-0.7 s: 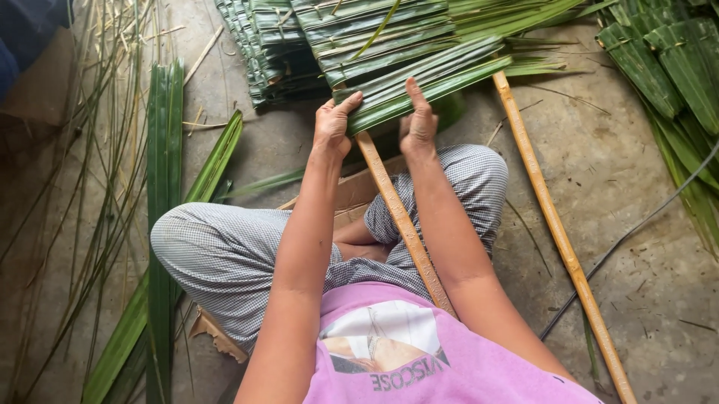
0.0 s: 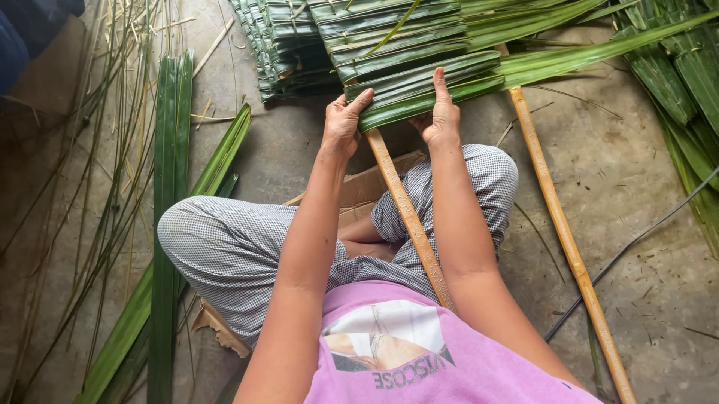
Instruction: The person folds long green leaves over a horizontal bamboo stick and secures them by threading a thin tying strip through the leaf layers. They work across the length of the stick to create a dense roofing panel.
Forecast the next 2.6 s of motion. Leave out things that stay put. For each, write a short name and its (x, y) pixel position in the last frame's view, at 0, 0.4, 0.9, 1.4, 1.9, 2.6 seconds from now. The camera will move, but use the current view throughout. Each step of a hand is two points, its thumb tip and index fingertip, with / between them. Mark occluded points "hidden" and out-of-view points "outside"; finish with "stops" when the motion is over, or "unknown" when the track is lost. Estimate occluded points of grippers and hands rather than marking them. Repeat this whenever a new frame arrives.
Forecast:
left hand: (373, 92)/(369, 91) (373, 92)/(368, 91) (371, 85)/(368, 90) (351, 80)/(361, 92) (331, 93)/(359, 92) (340, 109)/(365, 120)
right hand: (439, 65)/(429, 83) (445, 59)/(445, 75) (440, 72)/(444, 87) (443, 85)/(445, 102) (443, 80)/(444, 100) (435, 65)/(436, 83)

